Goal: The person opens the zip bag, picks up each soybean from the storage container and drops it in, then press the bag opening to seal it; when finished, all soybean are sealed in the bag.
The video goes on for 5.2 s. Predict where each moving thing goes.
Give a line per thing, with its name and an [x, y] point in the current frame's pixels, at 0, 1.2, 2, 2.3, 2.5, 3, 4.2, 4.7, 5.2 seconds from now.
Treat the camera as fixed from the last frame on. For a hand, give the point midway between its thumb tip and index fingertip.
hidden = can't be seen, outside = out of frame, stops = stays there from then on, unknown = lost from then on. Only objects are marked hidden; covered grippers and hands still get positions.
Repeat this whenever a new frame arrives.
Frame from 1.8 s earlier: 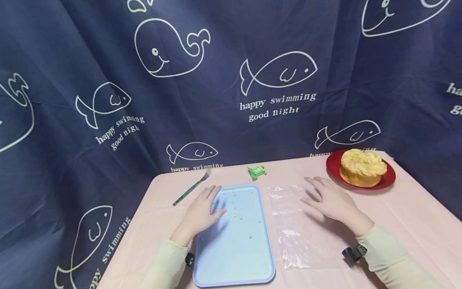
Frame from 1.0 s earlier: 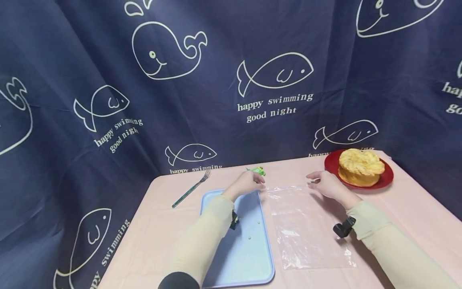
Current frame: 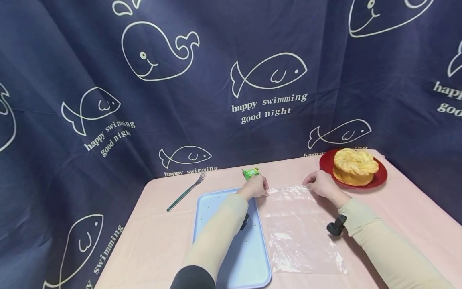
left hand: [272, 193] [267, 193] [288, 193] [288, 196] [289, 200] [287, 205] [244, 180] [232, 198] [235, 196]
right hand: [311, 186] [294, 190] [293, 189] [294, 188] [295, 186] [297, 183] [299, 191] stops

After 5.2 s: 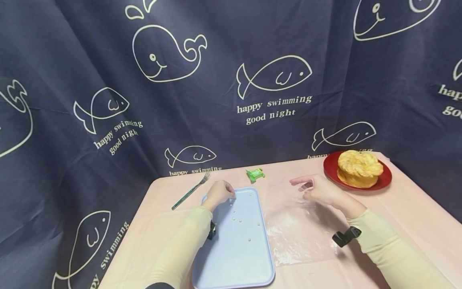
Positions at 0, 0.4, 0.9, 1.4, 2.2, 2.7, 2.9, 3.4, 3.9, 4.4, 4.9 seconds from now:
soybean: [234, 197] [258, 179] [290, 184] hidden hidden hidden hidden hidden hidden hidden hidden
soybean: [250, 194] [250, 194] [250, 194] [250, 194] [250, 194] [250, 195] [252, 192] [273, 174] [289, 185] hidden hidden
left hand: [239, 196] [264, 179] [296, 183] [282, 175] [254, 193] [255, 195] [256, 192] [278, 174] [294, 183] [277, 172] [245, 183]

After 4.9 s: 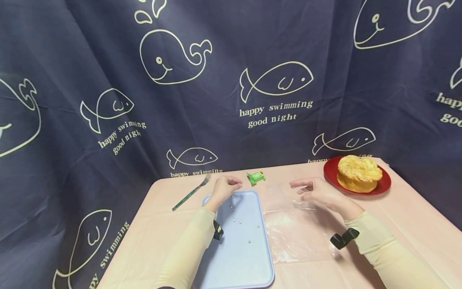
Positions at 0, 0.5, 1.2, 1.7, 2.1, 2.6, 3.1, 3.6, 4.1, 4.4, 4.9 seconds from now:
soybean: hidden [234, 196] [240, 193] [262, 176] [287, 182] hidden hidden hidden hidden hidden hidden
soybean: hidden hidden hidden hidden [224, 197] [224, 197] [224, 197] [224, 197] [223, 199] [225, 198] [242, 184]
left hand: [246, 185] [238, 196] [245, 192] [267, 175] [292, 181] [284, 176] [236, 174] [228, 194] [228, 198] [229, 198] [247, 184]

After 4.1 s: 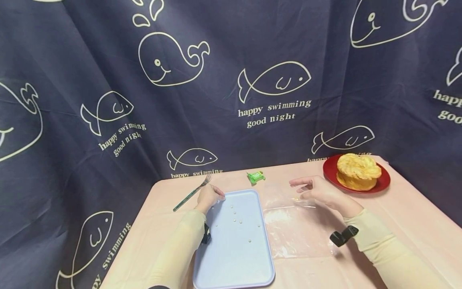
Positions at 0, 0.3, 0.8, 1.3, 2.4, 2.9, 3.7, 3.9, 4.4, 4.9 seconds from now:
soybean: [223, 198] [224, 198] [242, 184] [279, 181] hidden hidden hidden hidden hidden hidden
soybean: [232, 207] [232, 207] [232, 207] [232, 207] [232, 207] [232, 206] [262, 182] [279, 183] [283, 187] hidden
left hand: [228, 198] [229, 198] [247, 184] [284, 180] [247, 186] [237, 205] [266, 182] [282, 182] [285, 184] [238, 182]

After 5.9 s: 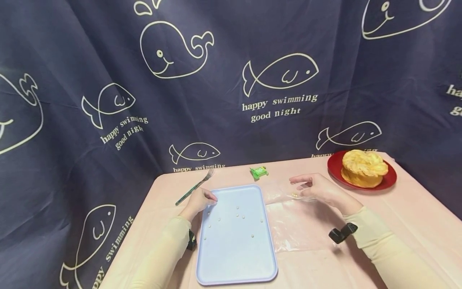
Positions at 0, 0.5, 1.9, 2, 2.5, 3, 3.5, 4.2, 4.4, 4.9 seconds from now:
soybean: [215, 202] [229, 189] hidden hidden hidden hidden hidden hidden hidden hidden
soybean: [238, 207] [238, 207] [238, 207] [238, 207] [238, 207] [238, 208] [252, 193] [284, 184] hidden hidden
left hand: [220, 203] [234, 189] [273, 176] [266, 177] [246, 200] [243, 208] [257, 194] [288, 183] [287, 185] [268, 194]

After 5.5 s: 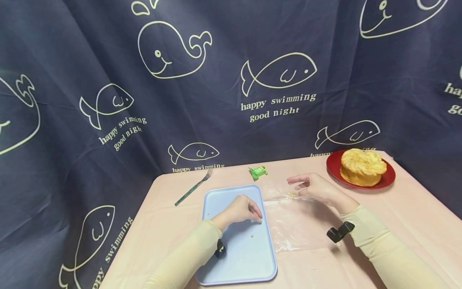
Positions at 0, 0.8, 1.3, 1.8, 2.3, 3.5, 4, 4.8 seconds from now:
soybean: [261, 221] [267, 208] [285, 184] [286, 186] hidden hidden hidden hidden
soybean: [208, 214] hidden hidden hidden hidden [210, 214] [240, 190] [282, 185]
left hand: [265, 220] [273, 207] [290, 184] [291, 184] [265, 179] [215, 211] [246, 189] [287, 184]

